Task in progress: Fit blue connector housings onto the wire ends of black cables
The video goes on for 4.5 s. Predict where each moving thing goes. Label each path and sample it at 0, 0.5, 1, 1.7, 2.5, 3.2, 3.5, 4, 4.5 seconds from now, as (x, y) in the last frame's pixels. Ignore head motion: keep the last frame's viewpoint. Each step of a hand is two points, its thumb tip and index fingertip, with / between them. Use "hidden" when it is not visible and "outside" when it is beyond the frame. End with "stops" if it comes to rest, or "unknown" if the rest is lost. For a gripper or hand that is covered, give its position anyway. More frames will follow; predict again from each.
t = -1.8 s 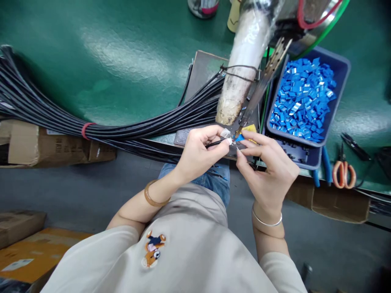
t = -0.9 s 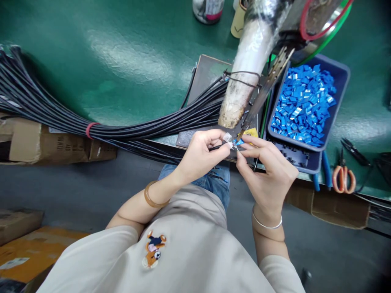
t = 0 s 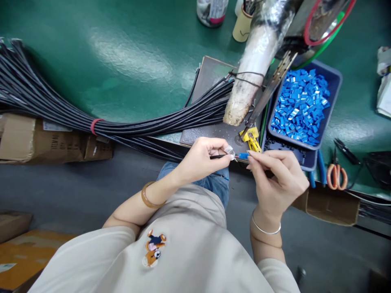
black cable: (218, 156) (216, 158) (213, 159) (216, 150) (217, 147) (216, 147) (219, 147) (215, 155) (183, 160)
blue connector housing: (243, 156) (242, 155) (243, 154) (240, 147) (242, 142) (242, 143) (245, 142) (241, 151) hidden
left hand: (235, 158)/(227, 160) (231, 159)/(226, 163) (232, 159)/(229, 162) (235, 146)/(231, 152) (235, 142)/(231, 147) (235, 143)/(233, 148) (238, 143)/(233, 148) (237, 152)/(232, 157) (202, 145)/(202, 146)
right hand: (249, 157)/(249, 152) (248, 160)/(246, 158) (265, 157)/(265, 162) (241, 155)/(241, 157) (243, 151)/(244, 151) (243, 151)/(244, 154) (243, 149)/(244, 149) (243, 156)/(244, 157) (257, 165)/(256, 165)

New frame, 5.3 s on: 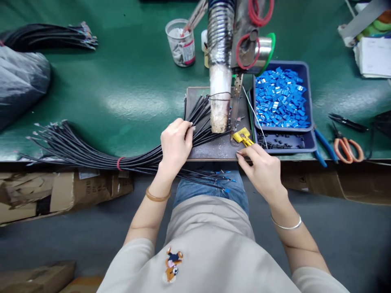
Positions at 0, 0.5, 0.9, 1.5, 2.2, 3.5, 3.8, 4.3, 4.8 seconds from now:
black cable: hidden hidden hidden hidden (144, 93) (217, 163) (216, 164) (214, 164) (218, 166)
thin silver solder wire: (255, 116) (258, 118) (295, 126) (262, 102) (259, 107) (239, 132) (240, 137) (240, 144) (244, 136)
small black wire clip: hidden hidden hidden hidden (282, 136) (235, 158) (235, 159) hidden hidden
left hand: (192, 127)/(194, 129) (194, 144)/(194, 139) (181, 133)/(177, 135) (189, 129)/(183, 133) (158, 133)/(158, 135) (236, 161)/(230, 171) (237, 163)/(230, 173) (235, 159)/(226, 167) (234, 163)/(228, 166)
right hand: (239, 154)/(240, 155) (243, 150)/(242, 153) (300, 171)/(292, 163) (276, 139)/(274, 138) (285, 137)/(285, 136) (234, 157)/(233, 157) (235, 159)/(233, 159) (231, 163)/(228, 163) (244, 157)/(244, 157)

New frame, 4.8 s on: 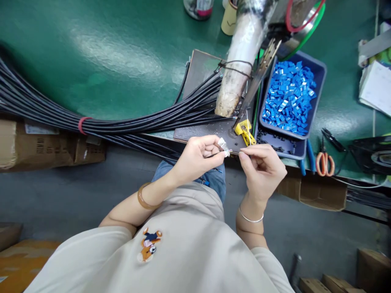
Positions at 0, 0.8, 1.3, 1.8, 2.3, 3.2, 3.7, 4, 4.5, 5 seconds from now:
black cable: (211, 155) (228, 163) (223, 180) (213, 152) (214, 156) (211, 160) (210, 159) (211, 160) (213, 162) (214, 158)
thin silver solder wire: (248, 129) (259, 126) (254, 128) (243, 133) (245, 131) (248, 132) (249, 133) (248, 134) (245, 134) (249, 129)
small black wire clip: hidden hidden hidden (230, 152) (230, 158) (233, 158) (236, 156) (232, 159) (233, 159) (229, 159)
left hand: (229, 155)/(222, 157) (232, 159)/(234, 162) (231, 189)/(224, 193) (230, 157)/(221, 161) (237, 167)/(221, 168) (233, 165)/(224, 163) (231, 162)/(230, 159) (230, 162)/(229, 160) (230, 162)/(230, 163) (230, 160)/(222, 165)
right hand: (241, 152)/(241, 152) (262, 153)/(265, 154) (259, 152)/(262, 152) (233, 152)/(230, 151) (230, 158)/(228, 157) (236, 159)/(235, 158) (236, 158)/(236, 158) (234, 160)/(234, 159) (233, 161)/(236, 163) (232, 161)/(231, 161)

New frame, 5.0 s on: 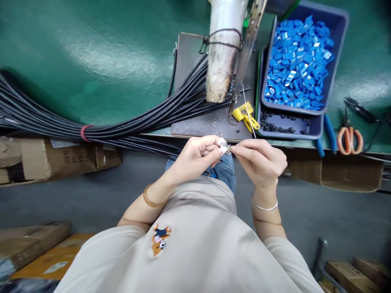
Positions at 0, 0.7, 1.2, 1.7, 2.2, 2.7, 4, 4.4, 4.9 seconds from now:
thin silver solder wire: (249, 112) (248, 113) (248, 113) (250, 113) (248, 106) (246, 111) (240, 117) (242, 118) (244, 117)
right hand: (234, 150)/(232, 150) (237, 151)/(230, 152) (233, 150)/(231, 150) (234, 152)/(231, 151) (233, 151)/(236, 154) (236, 147)/(235, 142) (234, 144)/(234, 139) (234, 143)/(232, 142) (236, 148)/(238, 134)

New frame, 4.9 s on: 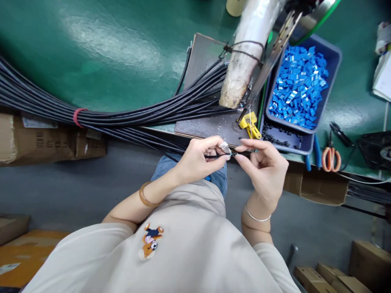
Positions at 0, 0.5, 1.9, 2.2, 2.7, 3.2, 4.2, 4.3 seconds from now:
black cable: (213, 156) (211, 154) (213, 154) (213, 154) (211, 152) (212, 146) (228, 166) (234, 191)
thin silver solder wire: (250, 125) (251, 127) (253, 130) (251, 127) (250, 128) (251, 127) (268, 127) (298, 112)
left hand: (229, 159)/(224, 158) (232, 155)/(230, 147) (231, 154)/(226, 155) (233, 156)/(230, 153) (236, 152)/(225, 152) (231, 146)/(224, 150) (243, 174)/(245, 176) (237, 192)/(238, 200)
right hand: (239, 154)/(243, 141) (237, 154)/(238, 152) (237, 155)/(232, 154) (235, 153)/(235, 155) (238, 153)/(239, 143) (248, 156)/(243, 142) (265, 164)/(271, 168) (297, 142)/(298, 149)

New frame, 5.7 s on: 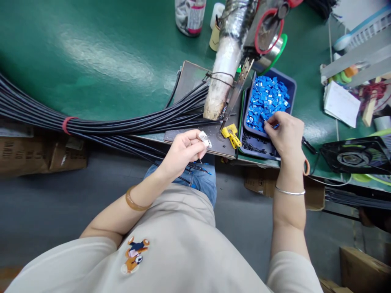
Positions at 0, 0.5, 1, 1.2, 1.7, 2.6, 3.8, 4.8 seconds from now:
black cable: (197, 146) (200, 145) (202, 144) (203, 143) (203, 141) (203, 138) (203, 138) (201, 146)
blue connector housing: (266, 123) (259, 126) (221, 139) (219, 140) (219, 137) (219, 134) (221, 135) (219, 143)
thin silver solder wire: hidden (246, 111) (230, 129) (232, 123) (232, 123) (231, 124) (232, 127) (229, 129)
left hand: (211, 143)/(205, 147) (214, 145)/(208, 147) (217, 144)/(212, 147) (218, 143)/(213, 144) (217, 140)/(213, 143) (216, 139)/(215, 138) (217, 141)/(214, 139) (217, 144)/(214, 145)
right hand: (267, 124)/(268, 126) (259, 130)/(261, 132) (228, 148)/(229, 149) (223, 150)/(224, 153) (223, 148)/(224, 153) (222, 145)/(224, 149) (223, 143)/(223, 147) (222, 147)/(221, 146)

